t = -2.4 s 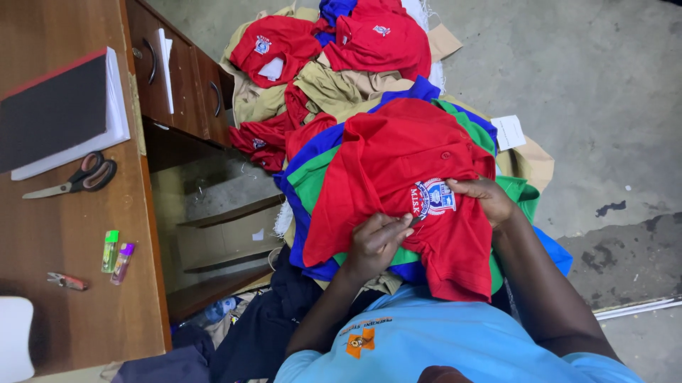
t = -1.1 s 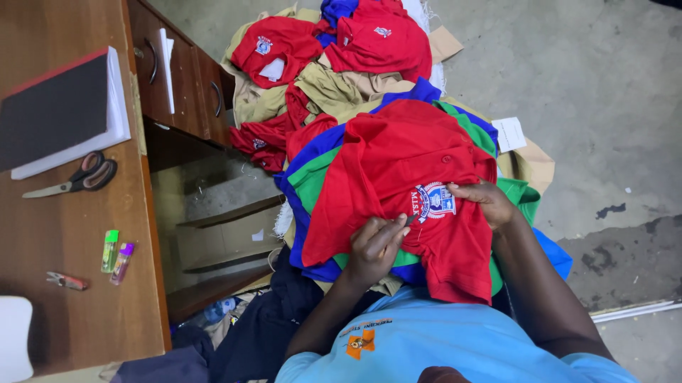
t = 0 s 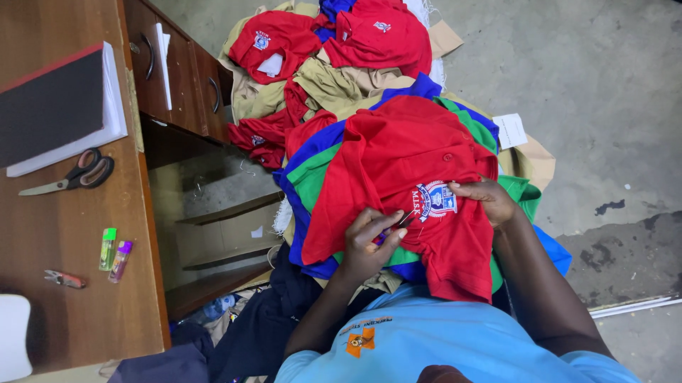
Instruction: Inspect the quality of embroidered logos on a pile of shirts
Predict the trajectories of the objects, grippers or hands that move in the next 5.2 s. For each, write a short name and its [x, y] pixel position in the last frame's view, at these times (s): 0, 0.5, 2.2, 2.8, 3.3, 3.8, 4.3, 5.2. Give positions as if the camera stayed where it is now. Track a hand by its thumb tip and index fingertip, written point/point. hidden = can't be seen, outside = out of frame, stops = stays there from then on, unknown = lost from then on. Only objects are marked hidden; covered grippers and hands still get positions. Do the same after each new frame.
red polo shirt with crest: [403, 188] [401, 188] [395, 189] [391, 189] [436, 200] [440, 216] stops
red polo shirt with crest: [265, 133] [265, 133] [265, 133] [265, 133] [265, 133] [269, 111] [271, 117] [354, 136]
purple thread snips: [395, 226] [400, 225] hidden [356, 181] [309, 212] hidden hidden hidden
left hand: [404, 230]/[401, 212] [406, 228]/[403, 213] [362, 175]/[346, 148] [351, 187]/[355, 155] [317, 206]/[337, 186] [299, 108]/[302, 103] [314, 114]/[315, 108] [325, 229]/[344, 237]
right hand: [452, 187]/[441, 179] [453, 187]/[442, 178] [438, 175]/[420, 181] [432, 187]/[427, 174] [510, 172]/[523, 164] [342, 134]/[345, 128] [338, 122]/[334, 118] [369, 91]/[366, 88]

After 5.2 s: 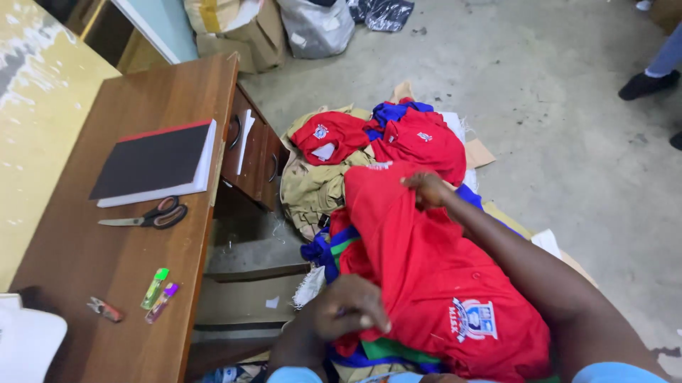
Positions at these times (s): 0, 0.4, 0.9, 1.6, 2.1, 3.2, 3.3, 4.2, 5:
red polo shirt with crest: [392, 229] [424, 285] [427, 298] [429, 312] [437, 296] [433, 292] [434, 291] stops
purple thread snips: hidden [228, 309] hidden hidden [424, 344] [422, 282] [420, 286] [441, 307] [448, 311]
left hand: [362, 318]/[377, 328] [238, 294]/[244, 286] [431, 357]/[464, 353] [439, 347]/[466, 329] [417, 338]/[441, 316] [427, 285]/[418, 254] [434, 280]/[422, 253] [460, 310]/[457, 270] [444, 318]/[446, 294]
right hand: [407, 187]/[405, 183] [462, 328]/[454, 319] [471, 301]/[481, 264] [517, 300]/[501, 273] [527, 266]/[522, 260] [442, 306]/[441, 285] [452, 300]/[452, 286] [455, 294]/[457, 282] [462, 288]/[467, 271]

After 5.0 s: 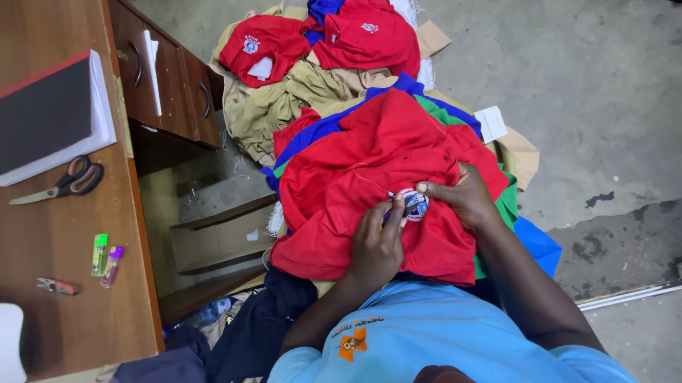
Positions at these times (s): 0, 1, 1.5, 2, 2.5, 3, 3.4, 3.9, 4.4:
purple thread snips: [404, 212] [402, 213] [404, 212] [401, 208] [402, 204] [394, 197] [393, 200] [392, 203] [420, 263]
left hand: [401, 220]/[400, 196] [401, 222]/[401, 199] [405, 221]/[408, 201] [391, 217]/[396, 195] [392, 213]/[401, 194] [392, 207]/[390, 183] [393, 208]/[390, 184] [393, 210]/[394, 186] [423, 267]/[437, 245]
right hand: [417, 187]/[420, 168] [415, 184]/[418, 169] [417, 183]/[420, 166] [415, 186]/[419, 167] [417, 188]/[422, 170] [681, 192]/[643, 228] outside outside [414, 216]/[408, 196]

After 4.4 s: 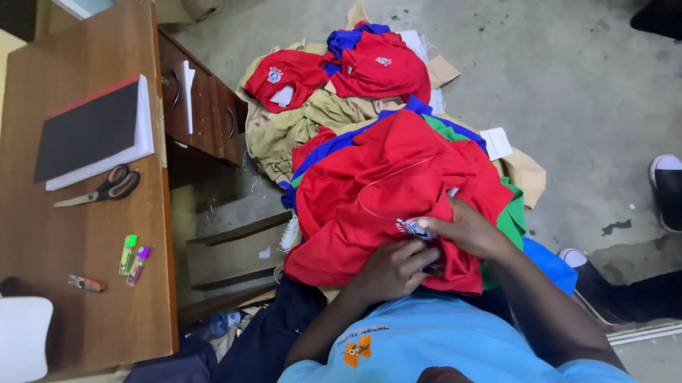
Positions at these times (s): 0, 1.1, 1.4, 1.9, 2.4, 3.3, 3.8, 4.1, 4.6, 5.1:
purple thread snips: [426, 266] [403, 212] [404, 209] [401, 213] [402, 213] [398, 212] [402, 214] [399, 210] [396, 208] [394, 209]
left hand: [429, 271]/[443, 248] [400, 219]/[405, 203] [404, 215]/[404, 198] [401, 222]/[398, 203] [404, 219]/[399, 200] [396, 216]/[397, 199] [401, 220]/[399, 204] [397, 215]/[397, 199] stops
right hand: [422, 222]/[416, 203] [420, 196]/[416, 183] [421, 195]/[416, 182] [421, 199]/[416, 183] [424, 202]/[418, 185] [427, 205]/[420, 184] [434, 203]/[427, 188] stops

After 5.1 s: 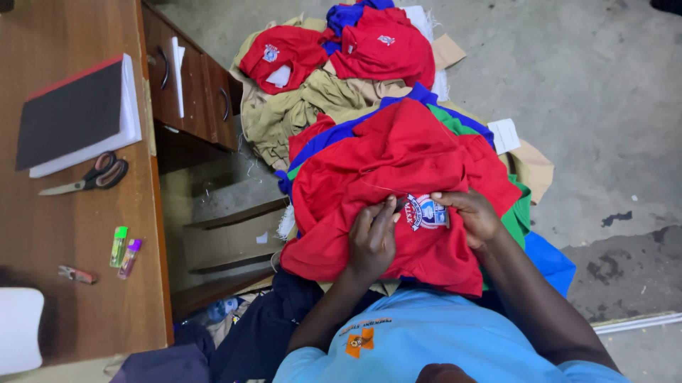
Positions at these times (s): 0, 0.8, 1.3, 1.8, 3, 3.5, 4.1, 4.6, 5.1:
purple thread snips: [396, 210] [397, 207] [397, 207] [398, 206] [401, 219] [399, 235] stops
left hand: [397, 214]/[395, 199] [397, 214]/[394, 199] [398, 212]/[395, 199] [398, 210]/[396, 196] [401, 230]/[400, 210] [399, 243]/[397, 222] [401, 239]/[405, 227] [398, 233]/[399, 219] [397, 237]/[395, 218]
right hand: [438, 204]/[428, 188] [437, 203]/[426, 188] [437, 203]/[425, 188] [437, 203]/[427, 188] [437, 196]/[427, 181] [446, 192]/[435, 184] stops

